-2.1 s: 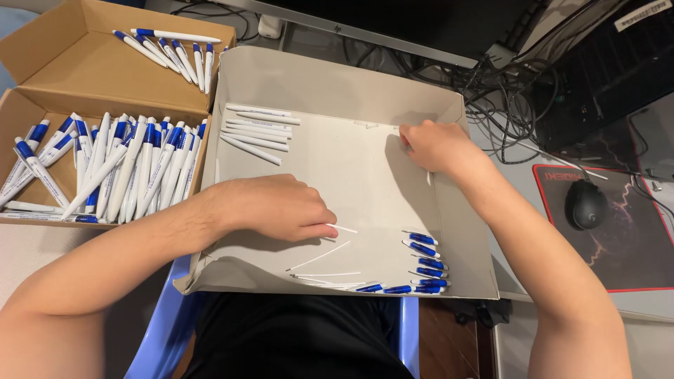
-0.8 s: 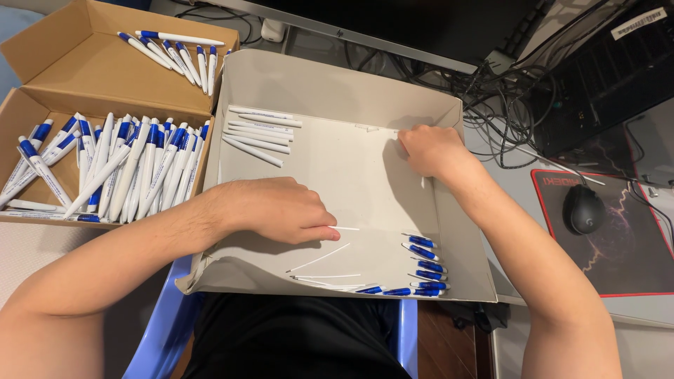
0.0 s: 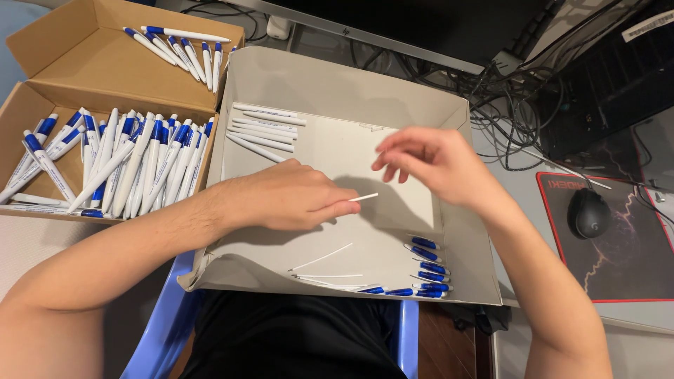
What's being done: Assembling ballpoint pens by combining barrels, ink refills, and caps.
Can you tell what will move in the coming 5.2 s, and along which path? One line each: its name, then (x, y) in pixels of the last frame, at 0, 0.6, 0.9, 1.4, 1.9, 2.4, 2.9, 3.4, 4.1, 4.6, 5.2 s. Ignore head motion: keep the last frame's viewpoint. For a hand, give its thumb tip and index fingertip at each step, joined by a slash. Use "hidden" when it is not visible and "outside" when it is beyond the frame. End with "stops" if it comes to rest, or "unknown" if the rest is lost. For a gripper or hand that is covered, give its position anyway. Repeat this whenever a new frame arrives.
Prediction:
thin white ink refill: (354, 199) (359, 187) (358, 186) (357, 193) (368, 168) (339, 128) (342, 137) (347, 160) (363, 191) (365, 203) (365, 203)
small metal spring: hidden (379, 180) (383, 175) (379, 169) (375, 163) (371, 157) (376, 156) hidden hidden hidden hidden
left hand: (349, 204)/(344, 216) (350, 193)/(351, 211) (351, 191)/(351, 210) (352, 198)/(349, 209) (350, 176)/(348, 184) (346, 136)/(342, 150) (345, 144)/(358, 142) (350, 164)/(367, 160) (310, 232)/(299, 218) (250, 264)/(249, 255) (226, 256)/(226, 266)
right hand: (389, 159)/(375, 151) (386, 179)/(382, 175) (397, 171)/(393, 167) (373, 188)/(367, 187) (390, 161)/(388, 156) (396, 157)/(379, 151) (388, 162)/(376, 156) (385, 166)/(378, 160) (373, 183)/(363, 185) (365, 203)/(358, 206) (362, 207)/(358, 210)

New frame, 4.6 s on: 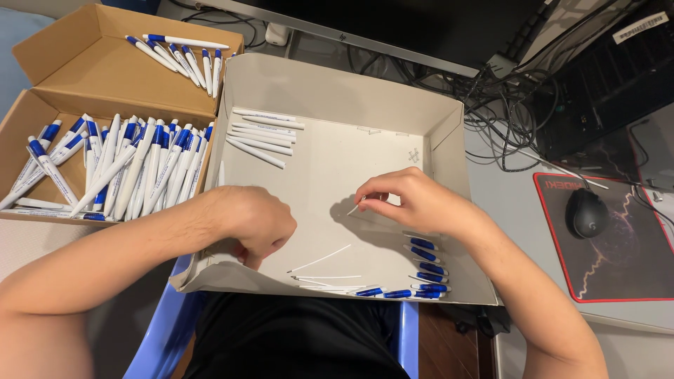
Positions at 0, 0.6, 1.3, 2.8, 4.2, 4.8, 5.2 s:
thin white ink refill: (362, 203) (363, 203) (366, 204) (366, 202) (378, 191) stops
white pen barrel: (256, 153) (256, 153) (256, 153) (256, 153) (311, 172) (328, 189) (328, 191)
left hand: (250, 265)/(249, 256) (226, 257)/(227, 268) (222, 253)/(222, 262) (258, 250)/(250, 248) (312, 182)/(315, 170) (330, 198)/(331, 191) (333, 197)/(334, 194)
right hand: (363, 204)/(356, 206) (360, 207)/(356, 211) (360, 208)/(352, 212) (361, 207)/(350, 212) (367, 187)/(361, 200) (370, 195)/(360, 198) (368, 199)/(356, 203)

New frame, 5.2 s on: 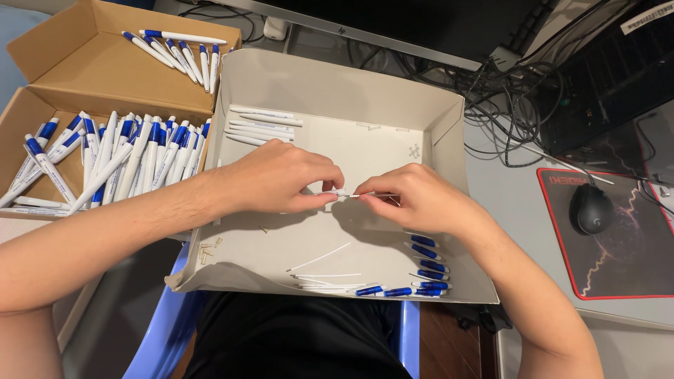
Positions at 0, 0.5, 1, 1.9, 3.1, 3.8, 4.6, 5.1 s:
white pen barrel: (320, 195) (320, 199) (324, 200) (349, 201) (356, 202) (354, 205) stops
small beige pen click insert: (264, 230) (264, 230) (264, 230) (264, 230) hidden (351, 196) hidden hidden
left hand: (331, 196)/(332, 193) (332, 203)/(333, 198) (335, 204)/(336, 199) (339, 196)/(342, 191) (266, 231)/(266, 233) (334, 187)/(340, 196) (333, 191)/(342, 201) (330, 190)/(343, 202)
right hand: (367, 198)/(355, 203) (365, 200)/(353, 202) (369, 201)/(348, 189) (354, 217)/(354, 208) (358, 209)/(360, 215) (365, 213)/(355, 214) (361, 216)/(354, 216) (360, 216)/(351, 211)

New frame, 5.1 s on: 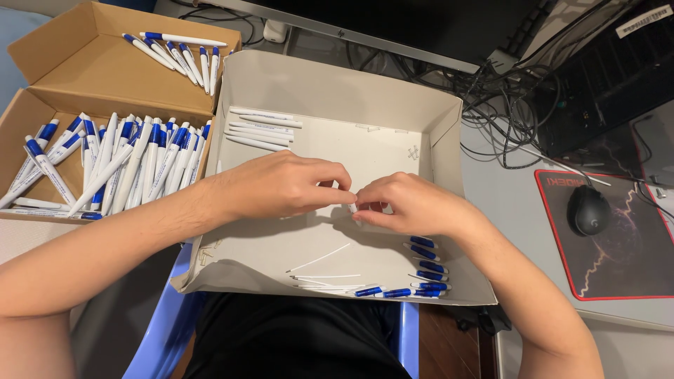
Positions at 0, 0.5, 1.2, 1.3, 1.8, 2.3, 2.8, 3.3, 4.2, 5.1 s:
white pen barrel: (353, 210) (351, 212) (346, 207) (346, 208) (342, 205) (338, 201) (339, 177) (339, 166) (332, 177) (335, 230)
blue pen cap with white clip: (422, 241) (422, 241) (422, 241) (422, 241) (421, 239) (376, 198) (393, 176) (384, 167) (369, 177) (378, 231)
left hand: (330, 190)/(343, 202) (337, 202)/(357, 206) (331, 198)/(343, 207) (332, 197)/(343, 208) (339, 198)/(348, 203) (339, 200)/(343, 199) (342, 183)/(352, 180) (340, 165)/(365, 156) (345, 182)/(357, 174) (328, 241)/(357, 224)
right hand: (359, 217)/(350, 212) (357, 217)/(353, 218) (386, 203)/(396, 200) (387, 218)/(406, 211) (406, 229)/(411, 225) (374, 183)/(369, 184) (372, 168)/(365, 172) (379, 166)/(358, 157) (363, 185)/(366, 170) (393, 239)/(382, 225)

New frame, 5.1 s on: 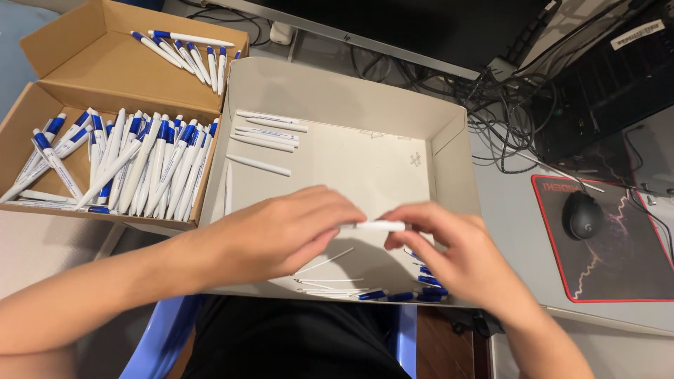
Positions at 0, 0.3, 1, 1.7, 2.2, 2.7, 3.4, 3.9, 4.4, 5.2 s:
white pen barrel: (342, 225) (337, 247) (332, 228) (336, 233) (333, 227) (332, 231) (337, 232) (338, 234) stops
blue pen cap with white clip: (386, 225) (371, 249) (370, 228) (372, 233) (369, 231) (374, 232) (372, 235) stops
left hand: (334, 236)/(364, 220) (292, 253)/(345, 244) (333, 230)/(334, 224) (330, 237)/(341, 222) (333, 231)/(337, 223) (303, 232)/(352, 223) (336, 234)/(346, 222) (340, 237)/(344, 229) (344, 241)/(342, 231) (345, 246)/(341, 233)
right hand: (398, 235)/(387, 222) (384, 258)/(372, 236) (380, 239)/(370, 228) (387, 233)/(379, 250) (379, 244)/(374, 232) (391, 230)/(383, 251) (381, 243)/(375, 238) (385, 239)/(372, 252) (379, 241)/(377, 257) (380, 241)/(378, 261)

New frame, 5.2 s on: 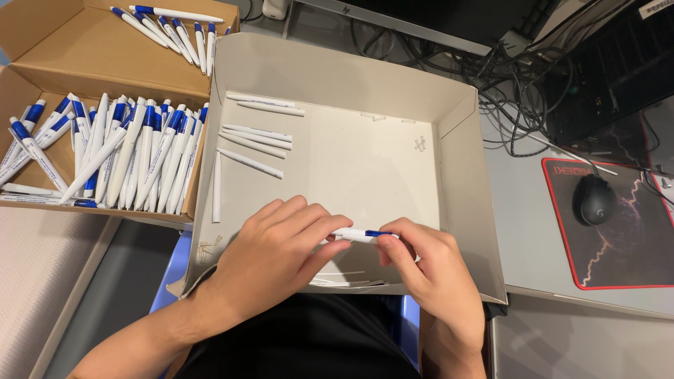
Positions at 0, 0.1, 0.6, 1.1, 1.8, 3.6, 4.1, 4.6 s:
left hand: (348, 243)/(343, 229) (345, 239)/(343, 229) (339, 233)/(346, 218) (339, 233)/(343, 228) (342, 237)/(348, 227) (148, 54)/(157, 56) (182, 48)/(165, 51) (237, 66)/(237, 58)
right hand: (385, 236)/(382, 256) (386, 235)/(386, 263) (383, 239)/(378, 237) (373, 245)/(373, 233) (376, 246)/(377, 241) unknown

